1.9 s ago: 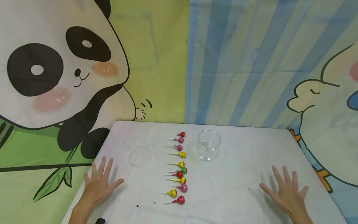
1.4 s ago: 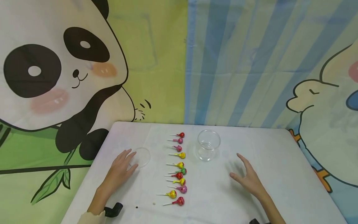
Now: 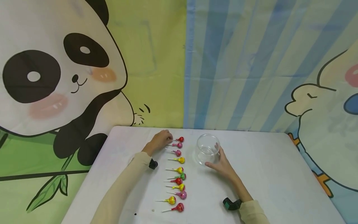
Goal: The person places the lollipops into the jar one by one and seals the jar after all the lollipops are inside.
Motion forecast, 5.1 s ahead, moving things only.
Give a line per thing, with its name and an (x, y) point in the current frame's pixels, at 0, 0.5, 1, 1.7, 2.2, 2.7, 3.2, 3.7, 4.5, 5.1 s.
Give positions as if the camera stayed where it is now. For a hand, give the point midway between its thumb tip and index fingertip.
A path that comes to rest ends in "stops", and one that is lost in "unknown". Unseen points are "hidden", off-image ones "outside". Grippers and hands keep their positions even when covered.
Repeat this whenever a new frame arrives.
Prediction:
clear plastic jar: (207, 149) (207, 149) (207, 149) (206, 158) stops
red lollipop: (180, 139) (180, 133) (191, 137) (203, 157) (202, 161) stops
pink lollipop: (178, 146) (178, 146) (178, 146) (178, 146) (178, 146) (178, 146) (178, 146) (178, 144) (171, 134) (190, 139)
left hand: (171, 141) (170, 133) (179, 137) (195, 153) (194, 154) (162, 139) (169, 146) (170, 144) (164, 132) (180, 137)
right hand: (211, 154) (210, 151) (208, 152) (207, 162) stops

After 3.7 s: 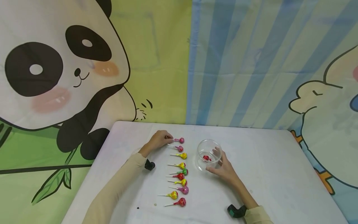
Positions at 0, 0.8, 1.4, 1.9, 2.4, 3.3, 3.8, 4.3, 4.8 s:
pink lollipop: (180, 141) (174, 131) (192, 135) (205, 151) (205, 154) (201, 162) stops
left hand: (172, 140) (166, 128) (183, 133) (198, 148) (200, 149) (164, 141) (163, 142) (171, 146) (171, 147)

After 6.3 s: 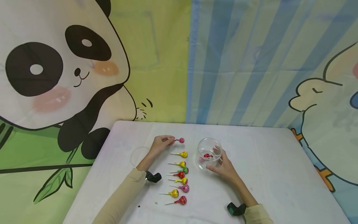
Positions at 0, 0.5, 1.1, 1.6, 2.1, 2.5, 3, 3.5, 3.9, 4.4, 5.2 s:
pink lollipop: (181, 140) (196, 141) (205, 152) stops
yellow lollipop: (181, 164) (181, 164) (181, 164) (181, 164) (181, 164) (181, 164) (182, 164) (180, 162) (178, 155) (192, 146) (203, 155)
left hand: (173, 139) (188, 139) (191, 143) (177, 148) (166, 158) (166, 163) (168, 165) (168, 163) (167, 153) (179, 143) (188, 144)

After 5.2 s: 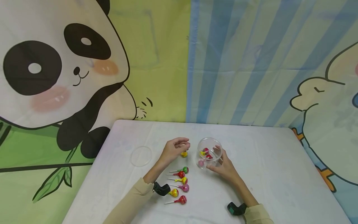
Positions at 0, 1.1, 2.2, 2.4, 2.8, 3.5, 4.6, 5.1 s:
yellow lollipop: (184, 154) (184, 154) (179, 147) (183, 144) (194, 145) (212, 153) stops
left hand: (188, 144) (174, 150) (173, 144) (175, 142) (184, 142) (191, 142) (171, 168) (171, 172)

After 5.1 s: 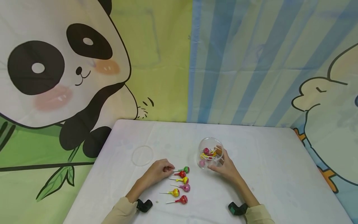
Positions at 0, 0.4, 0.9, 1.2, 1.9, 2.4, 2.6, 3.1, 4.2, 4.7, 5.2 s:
green lollipop: (186, 169) (186, 170) (183, 164) (183, 155) (201, 144) (207, 155) stops
red lollipop: (181, 174) (181, 174) (181, 174) (181, 174) (181, 174) (181, 174) (181, 174) (181, 174) (181, 174) (182, 173) (181, 163)
left hand: (172, 172) (173, 172) (173, 162) (171, 154) (188, 142) (191, 141) (188, 142) (176, 165) (172, 176) (173, 175) (175, 161)

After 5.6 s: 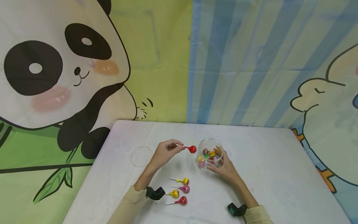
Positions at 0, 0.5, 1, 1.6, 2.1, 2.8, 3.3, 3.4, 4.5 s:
red lollipop: (191, 149) (203, 149) (203, 153) stops
yellow lollipop: (185, 181) (185, 181) (185, 181) (185, 181) (185, 177) (191, 152) (198, 148) (199, 149) hidden
left hand: (182, 148) (194, 144) (178, 157) (171, 181) (173, 176) (178, 151) (186, 148) (186, 148) (167, 186)

